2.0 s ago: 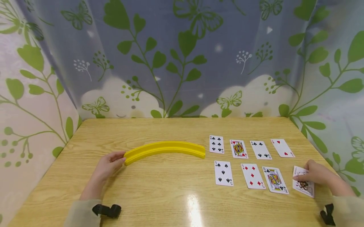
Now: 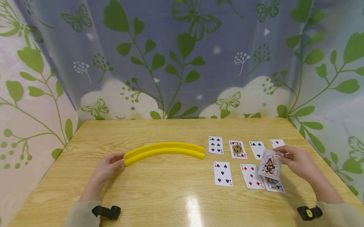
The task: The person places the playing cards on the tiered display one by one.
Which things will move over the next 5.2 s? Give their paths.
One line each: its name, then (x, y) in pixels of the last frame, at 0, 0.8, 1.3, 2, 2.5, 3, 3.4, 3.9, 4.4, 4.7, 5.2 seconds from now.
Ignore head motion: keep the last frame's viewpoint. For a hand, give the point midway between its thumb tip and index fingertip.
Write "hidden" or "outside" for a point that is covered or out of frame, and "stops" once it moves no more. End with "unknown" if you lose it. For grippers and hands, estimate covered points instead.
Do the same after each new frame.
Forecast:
joker playing card: (271, 165) (245, 153) (230, 152) (209, 150) (196, 150) (181, 150) (169, 149) (156, 149) (145, 147) (139, 146) (133, 148)
right hand: (271, 153) (250, 144) (233, 142) (214, 141) (202, 141) (187, 141) (176, 141) (164, 141) (154, 141) (149, 141) (143, 143)

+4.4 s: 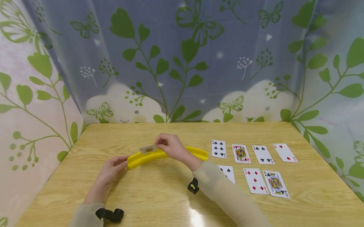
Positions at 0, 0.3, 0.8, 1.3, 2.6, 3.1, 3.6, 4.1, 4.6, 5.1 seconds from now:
joker playing card: (148, 149) (143, 149) (137, 151) (136, 151) stops
right hand: (157, 144) (152, 144) (146, 145) (144, 144) (142, 140) (143, 139) (143, 139) (143, 138) (153, 138) (168, 140)

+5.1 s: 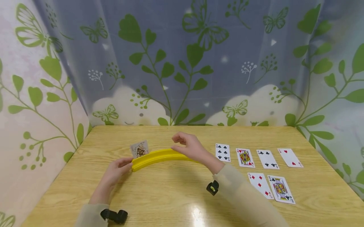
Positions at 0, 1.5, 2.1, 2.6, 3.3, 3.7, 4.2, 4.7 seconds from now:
right hand: (172, 142) (219, 140) (239, 140) (256, 141) (272, 144) (277, 145) (281, 145) (284, 149)

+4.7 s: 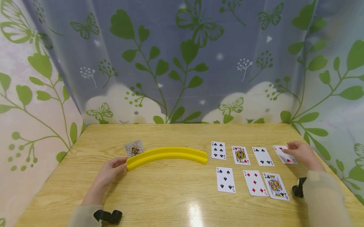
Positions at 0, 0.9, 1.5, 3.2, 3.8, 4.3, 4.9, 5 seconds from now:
two of hearts playing card: (285, 154) (285, 154) (285, 154) hidden (275, 145) (255, 142) (229, 142) (223, 142)
right hand: (279, 146) (282, 153) (279, 155) unknown

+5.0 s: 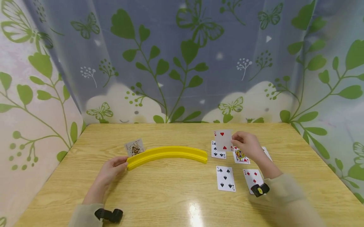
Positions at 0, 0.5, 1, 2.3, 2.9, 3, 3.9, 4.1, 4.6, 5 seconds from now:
two of hearts playing card: (224, 141) (204, 144) (187, 146) (146, 153) (141, 154) (141, 154) (138, 156) stops
right hand: (229, 139) (210, 143) (194, 146) (155, 149) (150, 149) (150, 149) stops

